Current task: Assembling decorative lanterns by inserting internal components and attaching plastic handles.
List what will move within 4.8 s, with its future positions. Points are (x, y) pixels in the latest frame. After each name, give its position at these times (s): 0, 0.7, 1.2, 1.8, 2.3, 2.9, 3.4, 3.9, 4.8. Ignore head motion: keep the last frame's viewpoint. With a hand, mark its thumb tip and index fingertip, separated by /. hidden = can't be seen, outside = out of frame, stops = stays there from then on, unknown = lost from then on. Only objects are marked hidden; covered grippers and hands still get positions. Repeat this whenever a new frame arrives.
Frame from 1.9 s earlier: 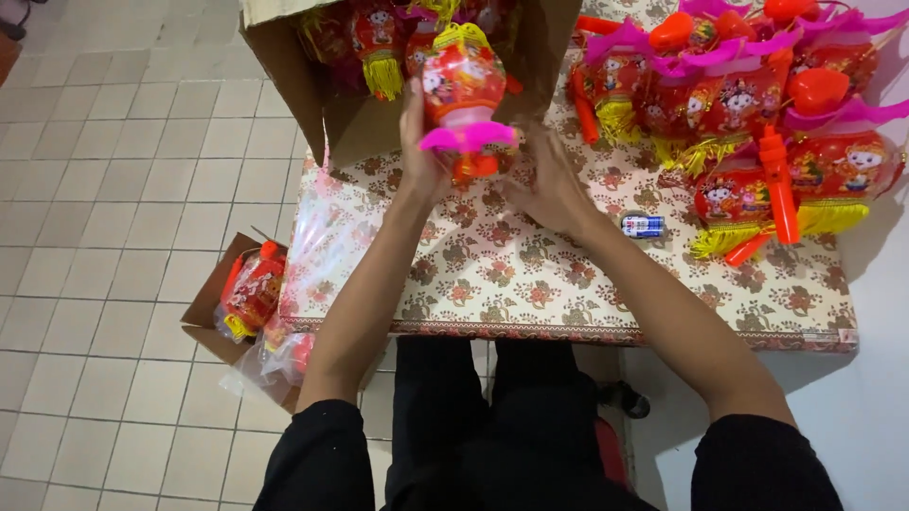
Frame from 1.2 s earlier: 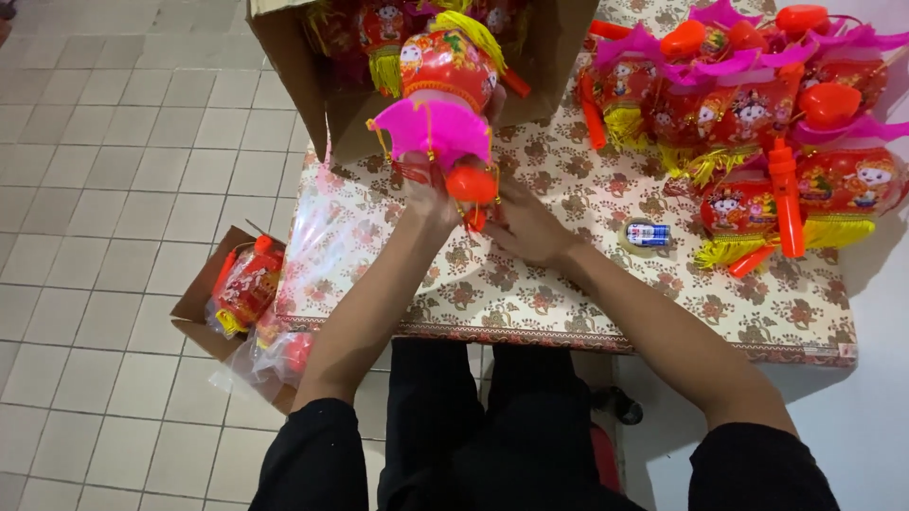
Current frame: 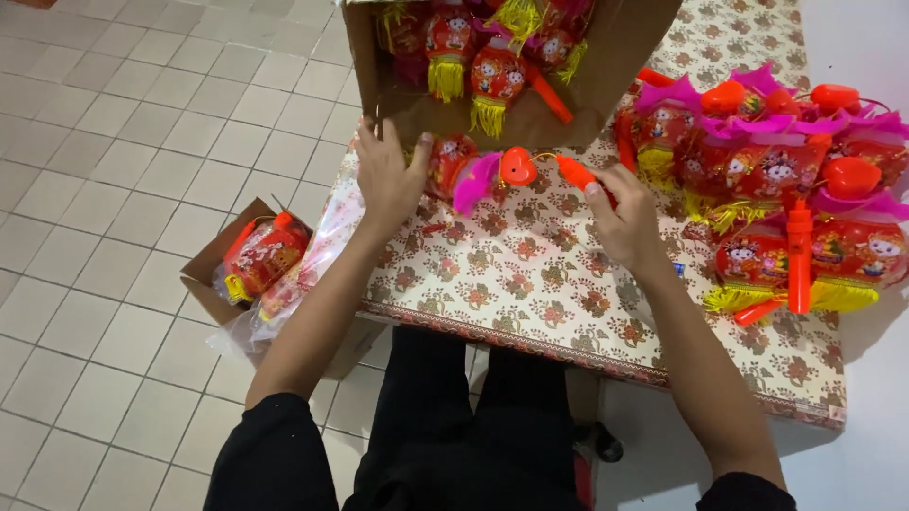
orange-red plastic tube handle: (585, 179) (588, 194) (581, 199) (572, 200) (574, 198) (575, 200) (577, 202) (571, 198) (598, 192)
left hand: (431, 138)/(397, 127) (565, 184)/(572, 171) (566, 200)/(570, 173) (560, 209)/(556, 181) (564, 205)/(556, 182) (565, 203)/(561, 181) (554, 207)/(552, 190) (556, 203)/(553, 189) (549, 192)/(532, 194)
right hand: (588, 183)/(578, 174) (573, 196)/(583, 184) (573, 201)/(578, 191) (563, 206)/(567, 194) (570, 196)/(571, 189) (563, 207)/(567, 190) (568, 198)/(571, 184) (572, 200)/(572, 194) (580, 197)/(591, 180)

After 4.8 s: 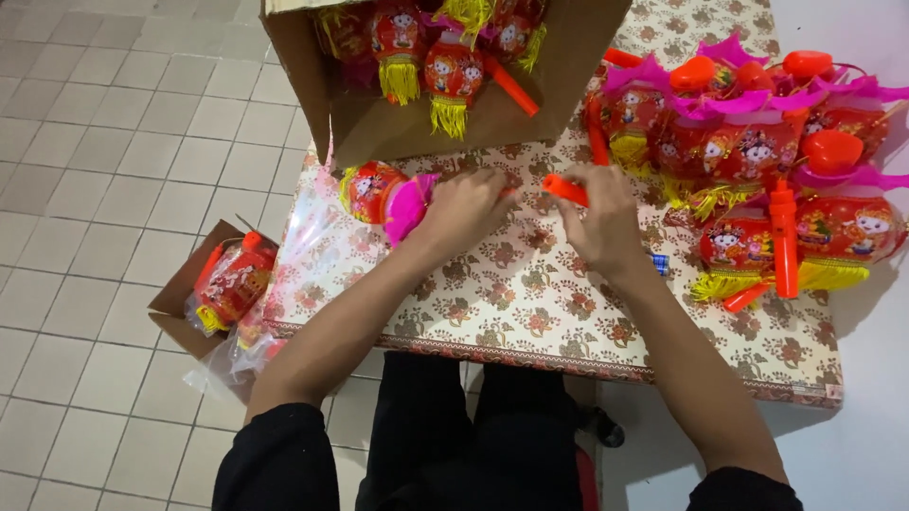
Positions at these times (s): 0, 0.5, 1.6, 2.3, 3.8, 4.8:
orange-red plastic tube handle: (571, 192) (539, 205) (548, 226) (500, 188) (529, 195) (535, 200)
pair of blue and white batteries: (658, 264) (658, 264) (648, 259) (541, 191) (555, 197) (563, 194)
left hand: (518, 197)/(502, 199) (535, 225)/(538, 187) (553, 238)/(560, 218) (526, 191)/(522, 187) (538, 207)/(545, 184) (543, 212)/(548, 192)
right hand: (552, 199)/(561, 180) (532, 214)/(551, 197) (644, 260)/(654, 253) (539, 198)/(539, 173) (554, 201)/(549, 175) (563, 197)/(563, 186)

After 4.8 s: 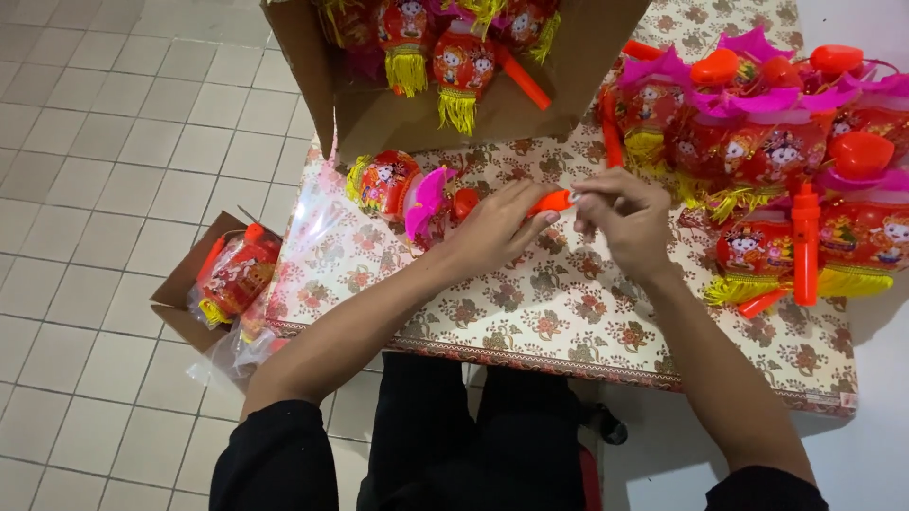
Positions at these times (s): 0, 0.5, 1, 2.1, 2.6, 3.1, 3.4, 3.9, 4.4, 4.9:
orange-red plastic tube handle: (548, 203) (550, 207) (570, 200) (570, 212) (565, 217) (556, 217) (559, 220) (558, 205) (576, 201) (575, 197)
pair of blue and white batteries: (578, 197) (579, 202) (596, 183) hidden hidden hidden hidden hidden hidden hidden
left hand: (556, 216)/(562, 194) (560, 220)/(568, 199) (562, 222)/(558, 194) (543, 212)/(553, 192) (543, 220)/(553, 204) (542, 228)/(547, 207) (547, 228)/(548, 212) (535, 211)/(544, 194) (533, 208)/(537, 189) (531, 199)/(534, 181)
right hand: (578, 200)/(578, 188) (575, 205)/(581, 177) (588, 191)/(583, 174) (555, 214)/(565, 195) (554, 224)/(564, 210) (555, 236)/(567, 225) (549, 238)/(563, 221) (565, 213)/(571, 203) (573, 196)/(580, 187) (593, 180)/(583, 180)

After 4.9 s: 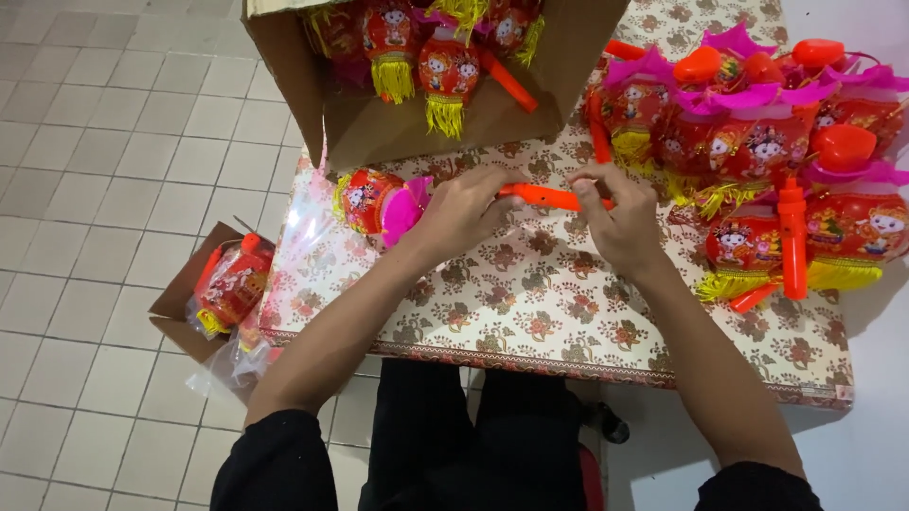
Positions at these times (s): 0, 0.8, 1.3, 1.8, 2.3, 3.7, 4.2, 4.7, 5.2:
red lantern with pink top and yellow tassel: (376, 202) (376, 202) (376, 202) (376, 202) (473, 182) (494, 155) (444, 158) (392, 183) (392, 183)
orange-red plastic tube handle: (562, 199) (544, 207) (540, 214) (562, 208) (591, 172) (610, 165) (574, 180) (556, 190) (547, 210)
left hand: (519, 201)/(522, 184) (523, 208)/(524, 190) (529, 218)/(528, 200) (525, 211)/(530, 180) (476, 222)/(469, 152) (477, 161)/(484, 147) (437, 195)/(444, 142) (459, 156)/(481, 134) (526, 224)/(523, 196)
right hand: (579, 181)/(570, 181) (557, 203)/(564, 228) (542, 220)/(540, 237) (565, 195)/(554, 234) (602, 163)/(576, 161) (621, 162)/(590, 174) (572, 187)/(579, 184) (565, 199)/(563, 199) (540, 214)/(543, 203)

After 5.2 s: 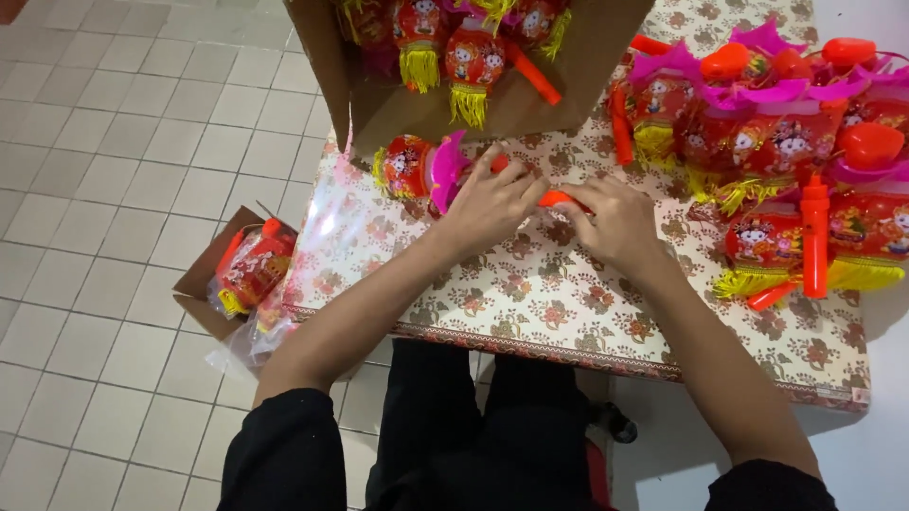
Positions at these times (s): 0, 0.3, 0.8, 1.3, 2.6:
left hand: (544, 214)/(543, 185) (543, 209)/(533, 196) (548, 208)/(539, 190) (547, 212)/(542, 187) (543, 194)/(532, 189)

